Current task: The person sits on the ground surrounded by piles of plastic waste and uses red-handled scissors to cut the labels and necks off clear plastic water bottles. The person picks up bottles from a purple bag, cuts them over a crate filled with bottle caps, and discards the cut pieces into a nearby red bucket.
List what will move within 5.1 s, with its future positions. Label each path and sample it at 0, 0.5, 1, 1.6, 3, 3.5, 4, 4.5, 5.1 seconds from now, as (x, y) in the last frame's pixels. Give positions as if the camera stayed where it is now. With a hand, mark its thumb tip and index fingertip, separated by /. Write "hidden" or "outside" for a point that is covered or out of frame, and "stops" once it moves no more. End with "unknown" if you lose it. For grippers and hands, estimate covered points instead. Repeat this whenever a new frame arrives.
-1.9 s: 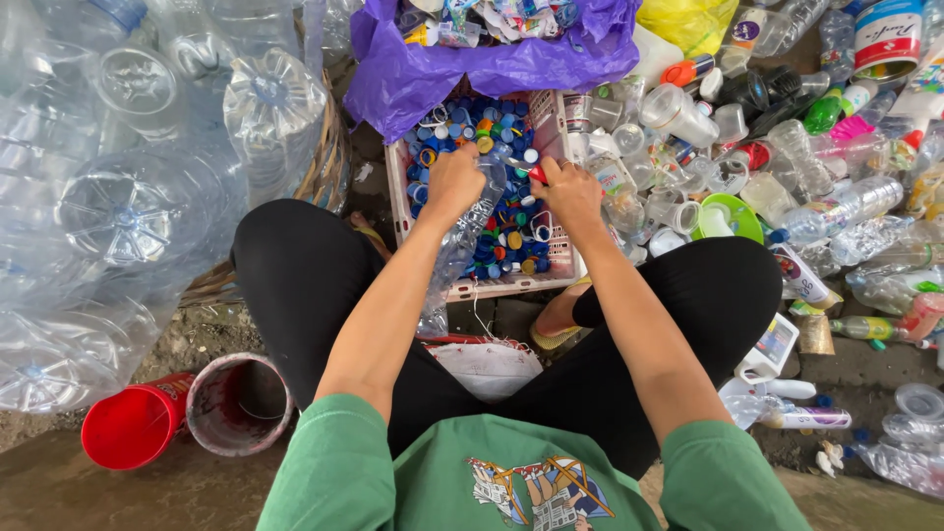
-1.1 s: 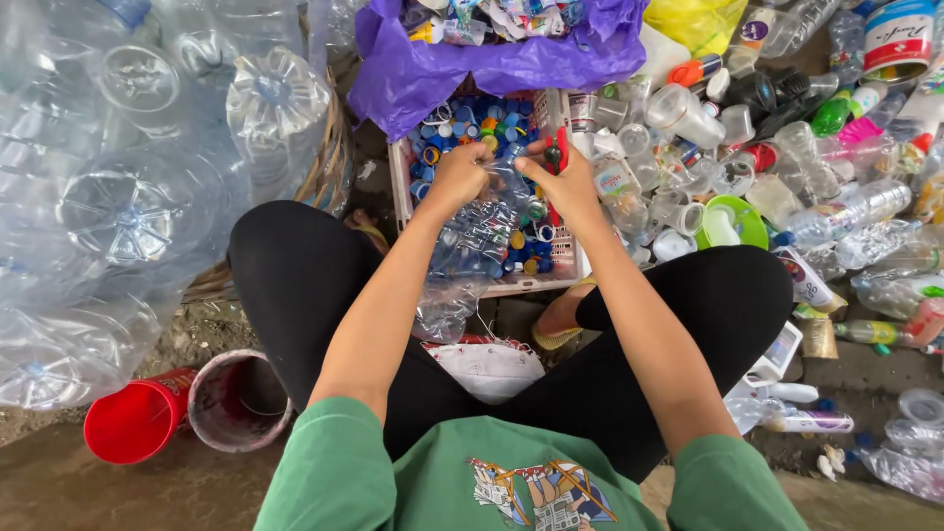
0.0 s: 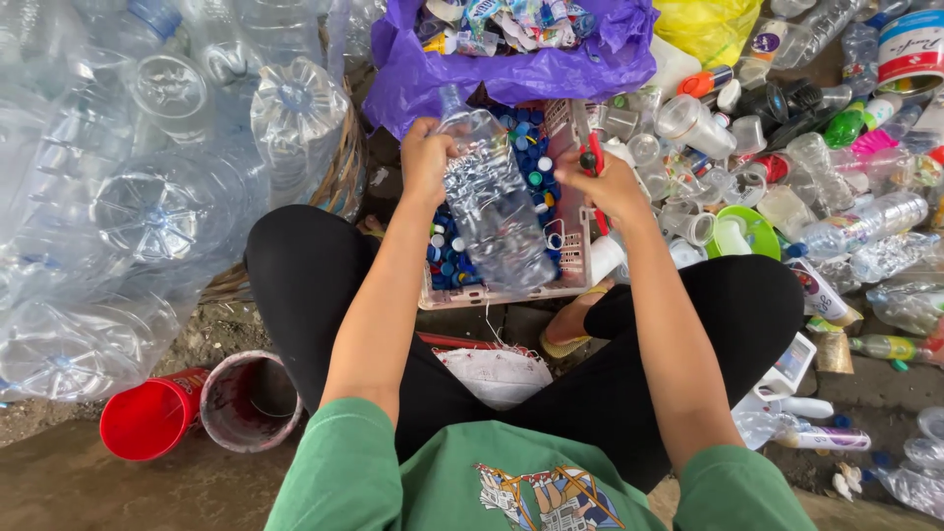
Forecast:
red-handled cutter: (594, 162) (597, 150) outside (850, 288) (721, 356) (700, 163) (586, 153) (513, 176) (538, 166)
large crumpled clear bottle: (494, 195) (519, 133) hidden hidden hidden hidden hidden hidden hidden
small clear water bottle: hidden hidden hidden hidden (763, 268) (660, 135) (466, 130) (475, 147) (471, 145)
printed plastic bottle label: hidden hidden hidden hidden (784, 252) (648, 191) (464, 109) (476, 122) (472, 118)
blue bottle cap: hidden hidden hidden hidden (824, 214) (674, 132) (460, 16) (480, 38) (465, 37)
left hand: (461, 150)/(454, 127) (455, 122)/(435, 112) (468, 169)/(453, 160) (472, 208)/(458, 195) (472, 218)/(458, 207) (470, 134)/(465, 92) (465, 119)/(456, 97) (473, 133)/(478, 118) (455, 100)/(458, 100)
right hand: (559, 176)/(568, 160) (563, 167)/(578, 168) outside (812, 291)/(814, 294) (726, 317)/(734, 324) (656, 155)/(688, 150) (564, 158)/(576, 131) (479, 195)/(513, 139) (518, 177)/(541, 156)

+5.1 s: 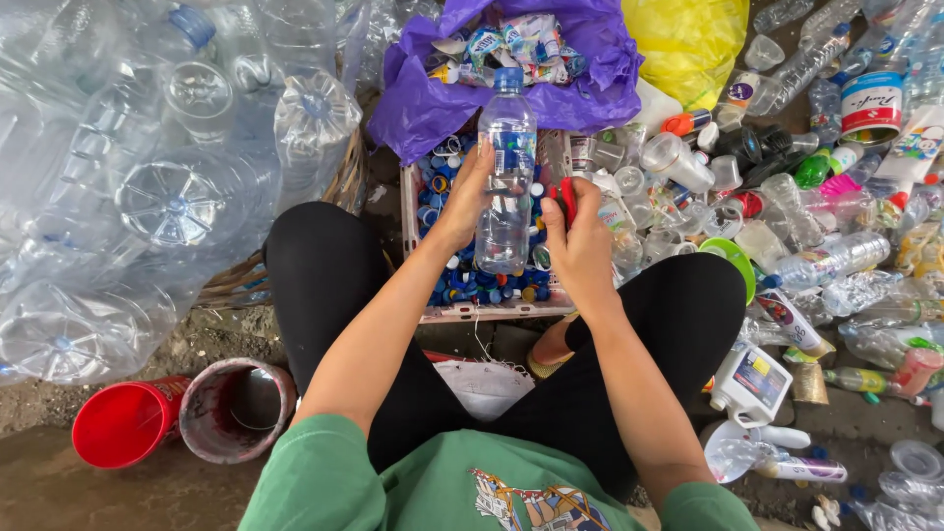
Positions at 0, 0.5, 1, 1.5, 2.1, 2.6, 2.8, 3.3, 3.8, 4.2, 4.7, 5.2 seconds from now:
red-handled cutter: (566, 196) (543, 186) (530, 199) (555, 187) (540, 185) (538, 183) (533, 190) hidden hidden hidden hidden hidden
blue bottle cap: (507, 80) (504, 83) (488, 72) (500, 72) (518, 83) (525, 88) (526, 86) (514, 88) (522, 83) (502, 88) (505, 81) (508, 93)
left hand: (500, 134)/(490, 133) (509, 157)/(498, 149) (500, 147)/(488, 132) (499, 139)/(491, 124) (499, 144)/(503, 130) (506, 142)/(512, 132) (509, 140)/(514, 128) (499, 139)/(508, 138) (504, 139)/(507, 129) (505, 136)/(498, 130) (507, 134)/(499, 124) (514, 140)/(511, 137)
right hand: (549, 204)/(568, 187) (524, 201)/(548, 183) (515, 220)/(538, 203) (561, 201)/(561, 169) (544, 190)/(537, 153) (549, 202)/(538, 163) (549, 207)/(536, 166) (550, 188)/(540, 151) (546, 208)/(533, 167) (533, 201)/(521, 163) (540, 201)/(546, 154) (536, 199)/(526, 163)

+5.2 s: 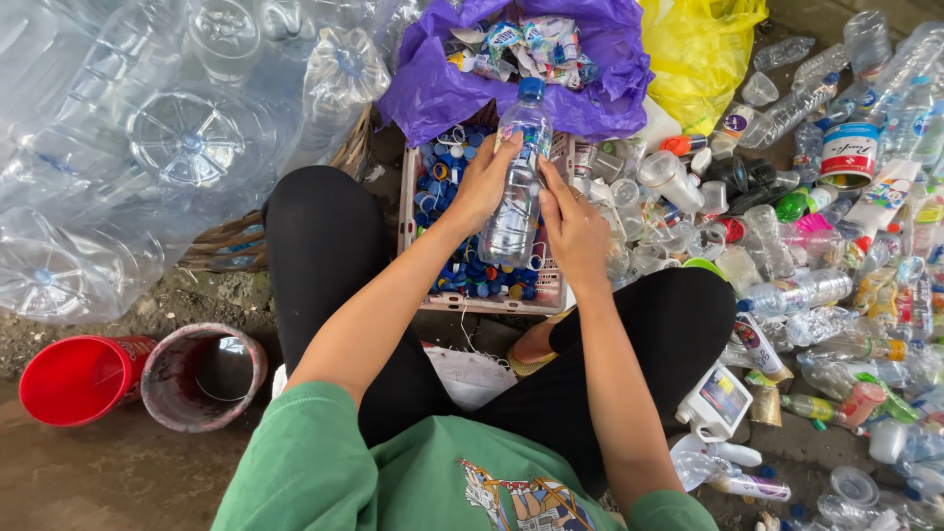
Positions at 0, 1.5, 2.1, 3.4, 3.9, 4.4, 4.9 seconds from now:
red-handled cutter: hidden hidden (567, 36) (623, 205) (593, 187) (572, 193) (543, 230)
small clear water bottle: (518, 177) (486, 174) (498, 164) (485, 217) (487, 160) (480, 115) (471, 117)
printed plastic bottle label: (524, 145) (559, 53) (542, 50) stops
blue bottle cap: (531, 89) (503, 94) (516, 85) (584, 200) hidden hidden hidden
left hand: (533, 134)/(525, 133) (516, 166)/(487, 154) (522, 170)/(486, 138) (492, 244)/(519, 190) (483, 178)/(521, 146) (474, 116)/(445, 133) (495, 124)/(462, 97)
right hand: (545, 195)/(540, 159) (590, 45)/(590, 29) (551, 46)/(564, 30) (573, 218)/(579, 195) (554, 198)/(564, 184) (532, 188)/(556, 179) (526, 237)/(535, 218)

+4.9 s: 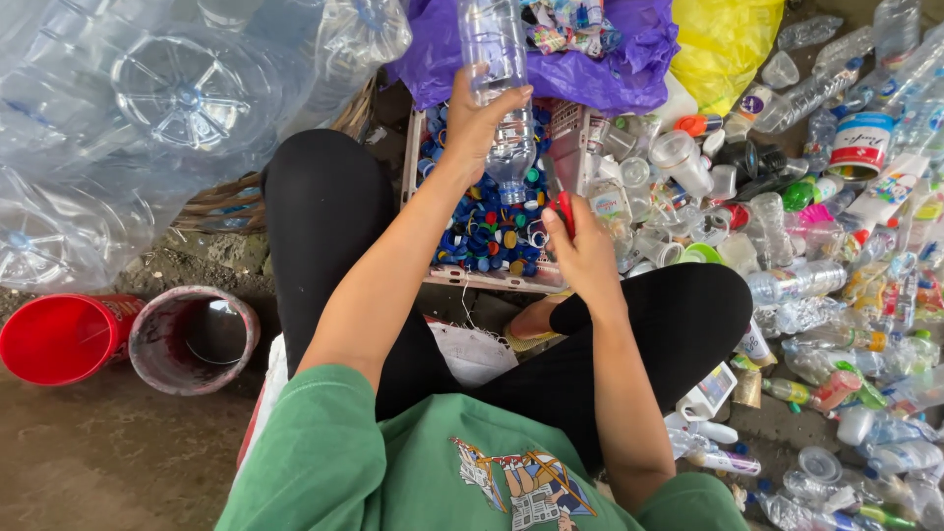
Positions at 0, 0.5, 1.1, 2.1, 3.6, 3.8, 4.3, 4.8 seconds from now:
red-handled cutter: (565, 211) (538, 227) (573, 247) (557, 179) hidden hidden (561, 188) (558, 186)
small clear water bottle: (499, 86) (502, 89) (626, 170) (494, 216) (481, 231) (485, 231) (493, 220) (494, 220)
left hand: (525, 95)/(489, 62) (526, 104)/(498, 55) (617, 210)/(603, 118) (546, 199)/(526, 165) (529, 223)/(513, 176) (531, 227)/(517, 175) (540, 217)/(524, 163) (526, 225)/(521, 172)
right hand: (548, 217)/(556, 198) (527, 241)/(538, 234) (607, 186)/(586, 199) (546, 175)/(553, 170) (549, 189)/(546, 195) (557, 192)/(550, 197) (542, 188)/(562, 186) (564, 189)/(545, 215)

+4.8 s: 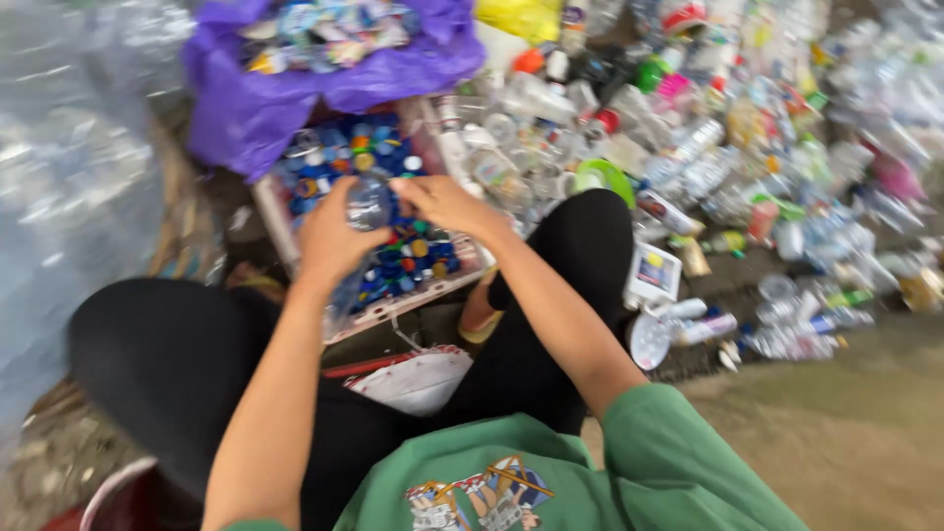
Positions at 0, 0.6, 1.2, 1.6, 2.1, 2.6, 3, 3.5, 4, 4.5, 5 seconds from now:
red-handled cutter: (402, 179) (398, 179) (407, 187) (405, 182) (407, 177) (408, 177) (408, 176) (419, 169) (431, 160) stops
small clear water bottle: (358, 243) (352, 254) (358, 247) (359, 241) (358, 242) (360, 234) (356, 238) (348, 238) (356, 237) (356, 234) (337, 242)
left hand: (391, 233)/(361, 183) (386, 225)/(353, 185) (397, 219)/(366, 174) (392, 217)/(363, 175) (390, 215)/(363, 174) (385, 221)/(360, 173) (376, 217)/(357, 174) (370, 215)/(350, 173) (384, 213)/(367, 170) (383, 218)/(367, 172) (375, 222)/(366, 174)
right hand: (402, 183)/(406, 213) (385, 186)/(405, 174) (389, 200)/(410, 183) (385, 191)/(408, 181) (388, 183)/(409, 181) (391, 177)/(414, 198) (390, 188)/(418, 173) (429, 157)/(454, 160) (390, 170)/(395, 154) (387, 177)/(389, 166) (391, 174)/(387, 156)

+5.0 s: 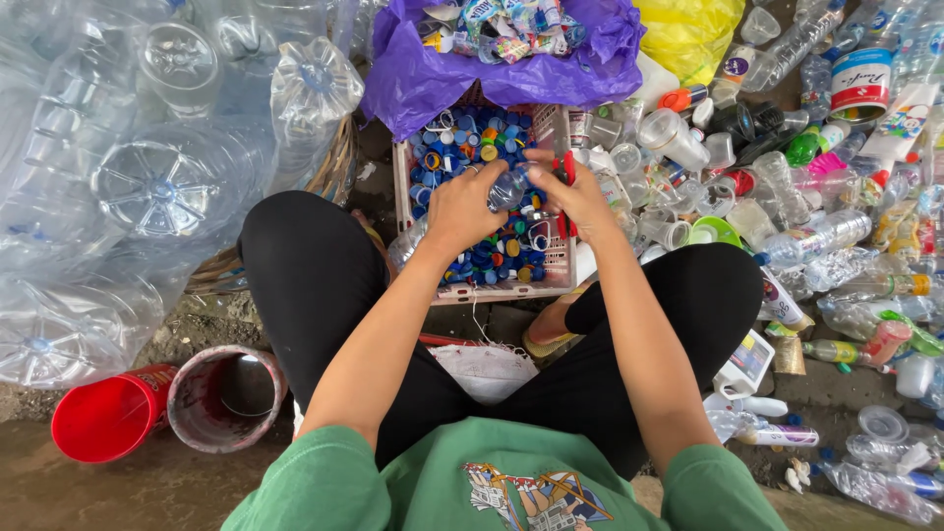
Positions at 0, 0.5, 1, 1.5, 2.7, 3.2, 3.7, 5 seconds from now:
red-handled cutter: (569, 174) (595, 172) hidden hidden (559, 174) (560, 182) (572, 170) (545, 195)
small clear water bottle: (460, 220) (453, 218) (456, 214) (452, 211) (466, 209) (484, 230) (486, 207) (496, 223)
left hand: (499, 212)/(505, 166) (487, 218)/(511, 178) (489, 206)/(490, 159) (486, 203)/(488, 157) (493, 201)/(499, 159) (511, 211)/(514, 170) (498, 154)/(490, 142) (502, 162)/(490, 171)
right hand: (532, 172)/(532, 155) (556, 171)/(561, 169) (525, 180)/(537, 204) (527, 179)/(536, 208) (522, 169)/(522, 162) (531, 181)/(533, 166) (553, 195)/(564, 181) (499, 204)/(520, 210)

